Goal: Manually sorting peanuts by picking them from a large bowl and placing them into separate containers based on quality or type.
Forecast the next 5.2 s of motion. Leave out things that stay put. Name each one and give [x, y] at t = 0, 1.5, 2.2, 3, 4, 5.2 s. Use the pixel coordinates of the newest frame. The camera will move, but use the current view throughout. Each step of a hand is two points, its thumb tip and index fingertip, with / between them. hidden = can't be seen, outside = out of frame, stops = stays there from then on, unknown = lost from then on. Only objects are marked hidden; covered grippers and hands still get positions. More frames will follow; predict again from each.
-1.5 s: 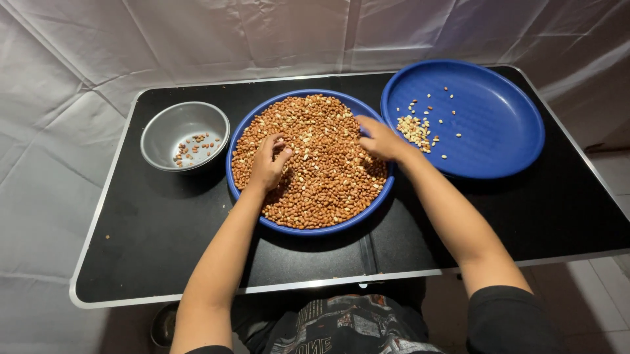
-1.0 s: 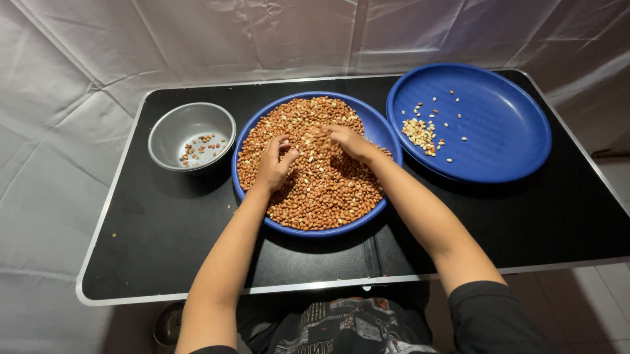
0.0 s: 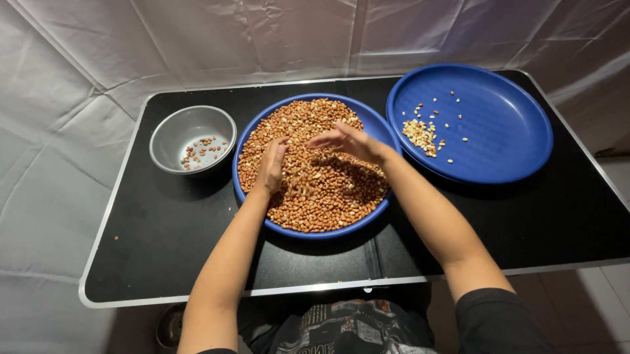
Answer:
left hand: [282, 146]/[290, 138] [284, 145]/[291, 139] [294, 149]/[292, 140] [313, 179]/[299, 146] stops
right hand: [336, 118]/[309, 139] [308, 206]/[306, 198] [337, 152]/[335, 146] [346, 170]/[335, 163] [345, 172]/[346, 168] [340, 167]/[334, 163]

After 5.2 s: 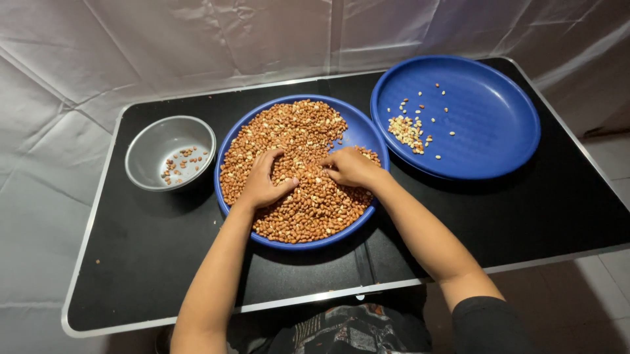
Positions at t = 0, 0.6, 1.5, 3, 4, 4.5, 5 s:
left hand: [297, 184]/[283, 152] [305, 183]/[285, 149] [297, 139]/[274, 125] [298, 184]/[294, 157] stops
right hand: [325, 171]/[319, 167] [353, 137]/[353, 138] [358, 141]/[354, 140] [312, 167]/[305, 159] [308, 171]/[301, 165] [347, 126]/[332, 125] [341, 146]/[332, 125]

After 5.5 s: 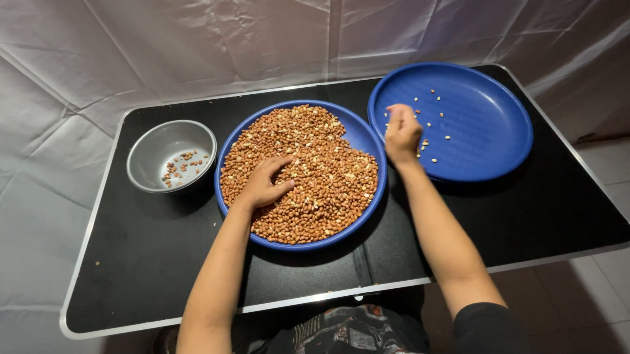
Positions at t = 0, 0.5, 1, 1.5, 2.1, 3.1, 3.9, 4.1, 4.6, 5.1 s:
left hand: [295, 186]/[292, 160] [296, 185]/[293, 160] [297, 185]/[293, 161] [297, 185]/[292, 159] [286, 180]/[289, 155] [291, 183]/[286, 150] [294, 178]/[287, 154] [299, 186]/[287, 153] [293, 178]/[286, 155] [304, 207]/[291, 152]
right hand: [398, 108]/[388, 111] [411, 121]/[423, 95] [413, 119]/[420, 92] [328, 185]/[329, 142] [319, 176]/[303, 152] [306, 179]/[312, 146] [317, 159]/[322, 144] [318, 169]/[312, 135] [316, 169]/[315, 155] [321, 162]/[316, 142]

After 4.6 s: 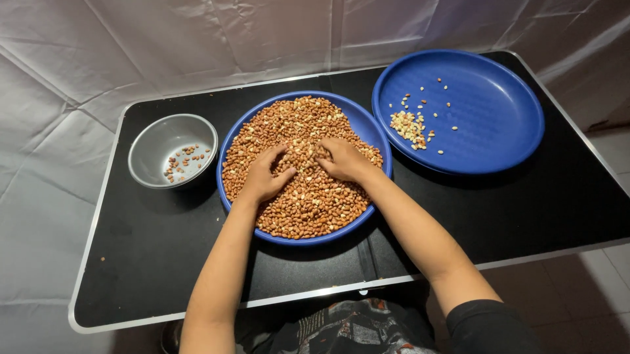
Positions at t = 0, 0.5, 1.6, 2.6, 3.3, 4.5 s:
left hand: [295, 172]/[287, 148] [307, 201]/[293, 146] [296, 186]/[296, 136] [279, 162]/[282, 141] [308, 167]/[287, 136] [279, 147]/[283, 130]
right hand: [319, 163]/[317, 149] [324, 155]/[318, 135] [325, 185]/[309, 139] [327, 158]/[316, 139] [309, 166]/[312, 130] [334, 138]/[319, 133]

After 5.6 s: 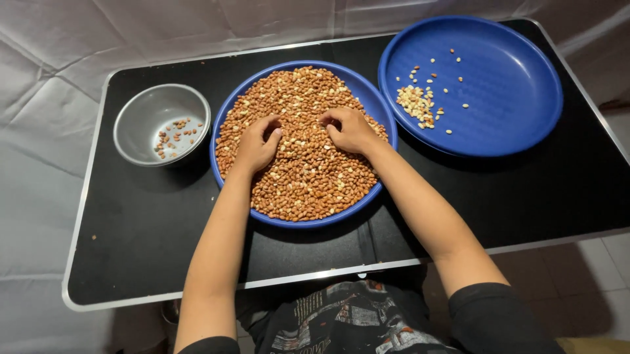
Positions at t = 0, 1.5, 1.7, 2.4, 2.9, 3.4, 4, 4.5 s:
left hand: [278, 131]/[281, 117] [293, 149]/[292, 134] [293, 145]/[294, 138] [302, 150]/[304, 138] [306, 143]/[309, 137] [276, 117]/[278, 116] [258, 114]/[257, 109] [280, 124]/[279, 120]

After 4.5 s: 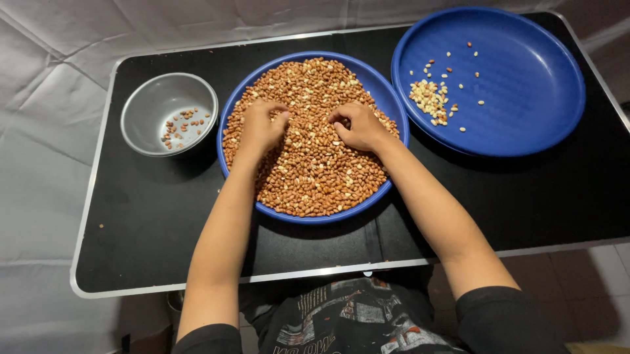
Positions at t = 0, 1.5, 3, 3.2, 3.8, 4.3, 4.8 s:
left hand: [289, 115]/[289, 111] [284, 88]/[282, 93] [320, 148]/[275, 121] [330, 142]/[286, 108] [317, 157]/[283, 95] [295, 147]/[299, 111] [307, 153]/[288, 100]
right hand: [334, 125]/[330, 121] [335, 123]/[332, 119] [339, 120]/[332, 119] [341, 120]/[331, 117] [326, 128]/[327, 103] [322, 139]/[319, 120] [304, 138]/[301, 111]

